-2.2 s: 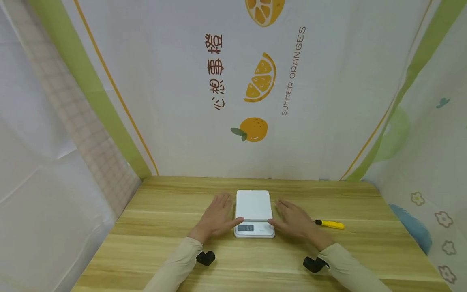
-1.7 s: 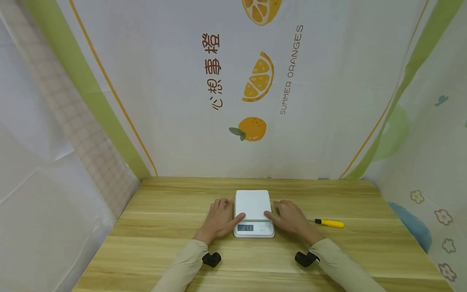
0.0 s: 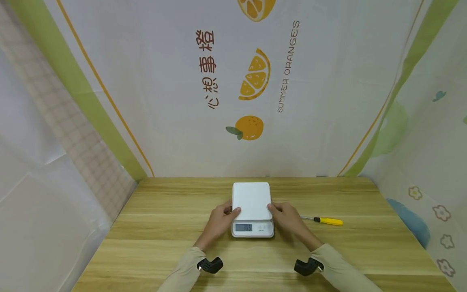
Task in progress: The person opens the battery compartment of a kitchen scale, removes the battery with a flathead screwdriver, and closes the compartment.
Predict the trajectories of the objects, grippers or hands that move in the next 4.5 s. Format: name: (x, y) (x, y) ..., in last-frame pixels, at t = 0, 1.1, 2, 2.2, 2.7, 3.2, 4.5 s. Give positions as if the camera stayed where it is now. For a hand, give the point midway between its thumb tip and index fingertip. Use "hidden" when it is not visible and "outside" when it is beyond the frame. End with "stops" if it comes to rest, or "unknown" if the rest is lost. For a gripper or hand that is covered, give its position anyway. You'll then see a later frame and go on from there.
white kitchen scale: (252, 210) (254, 200) (256, 213) (256, 217) (256, 216) (256, 218) (256, 224)
left hand: (234, 203) (235, 205) (233, 214) (234, 214) (233, 209) (233, 213) (234, 219)
right hand: (265, 205) (268, 206) (271, 213) (271, 216) (271, 214) (271, 215) (270, 220)

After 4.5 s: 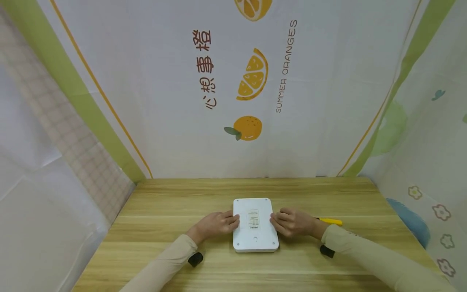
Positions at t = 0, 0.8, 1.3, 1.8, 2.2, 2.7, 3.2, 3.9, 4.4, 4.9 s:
white kitchen scale: (255, 225) (254, 225) (254, 225) (255, 224) (253, 221) (253, 215) stops
left hand: (233, 220) (229, 196) (236, 202) (232, 204) (224, 214) (227, 228) stops
right hand: (269, 221) (277, 242) (270, 246) (274, 238) (277, 219) (272, 200) (267, 199) (255, 203) (248, 226) (249, 230)

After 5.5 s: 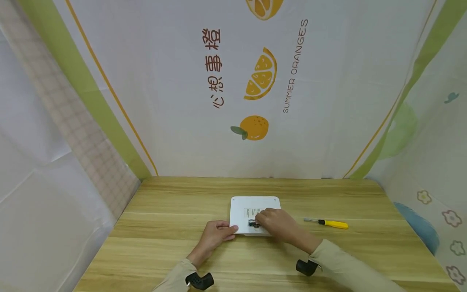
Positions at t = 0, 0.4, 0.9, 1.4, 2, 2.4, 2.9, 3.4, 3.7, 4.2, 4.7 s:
yellow-handled flathead screwdriver: (328, 223) (328, 223) (328, 223) (328, 223) (328, 223) (329, 223) (329, 224) (332, 214) (323, 215) (288, 211) (274, 214)
white battery cover: (255, 217) (269, 206) (301, 197) (307, 205) stops
right hand: (255, 222) (267, 204) (300, 195) (306, 202) (316, 206) (324, 222) (328, 225) (323, 207) (311, 204) (287, 203) (275, 208)

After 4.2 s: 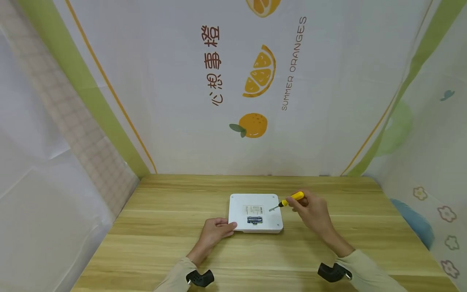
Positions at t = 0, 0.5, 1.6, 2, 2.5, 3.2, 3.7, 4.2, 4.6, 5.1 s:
yellow-handled flathead screwdriver: (287, 202) (276, 207) (279, 210) (285, 215) (285, 217) (284, 212) (281, 212) (276, 208) (280, 210) (283, 214)
right hand: (286, 200) (273, 205) (277, 207) (287, 212) (287, 215) (286, 208) (280, 209) (274, 207) (277, 208) (284, 210)

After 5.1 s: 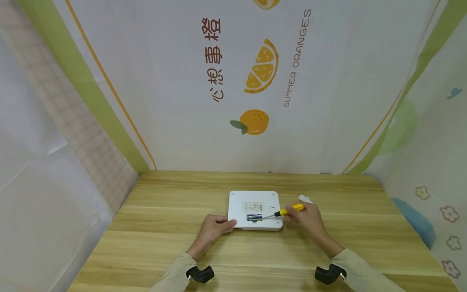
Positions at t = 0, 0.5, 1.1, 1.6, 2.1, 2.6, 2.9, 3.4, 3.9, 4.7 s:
yellow-handled flathead screwdriver: (283, 213) (284, 215) (285, 216) (300, 208) (318, 213) (321, 215) stops
right hand: (284, 209) (285, 212) (285, 214) (303, 206) (320, 210) (321, 213) (323, 217) (321, 220) (317, 210) (262, 212)

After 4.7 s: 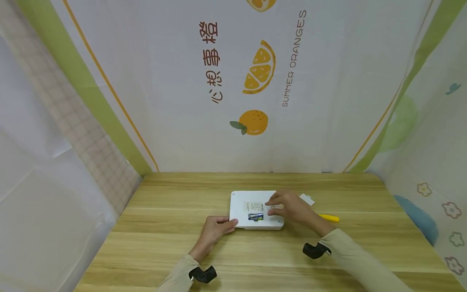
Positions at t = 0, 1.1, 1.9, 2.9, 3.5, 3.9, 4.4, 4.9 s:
blue and silver battery: (256, 216) (256, 215) (284, 193) (290, 199) stops
right hand: (263, 211) (257, 215) (285, 195) (291, 201) (292, 197) (276, 198) (252, 218) (251, 219)

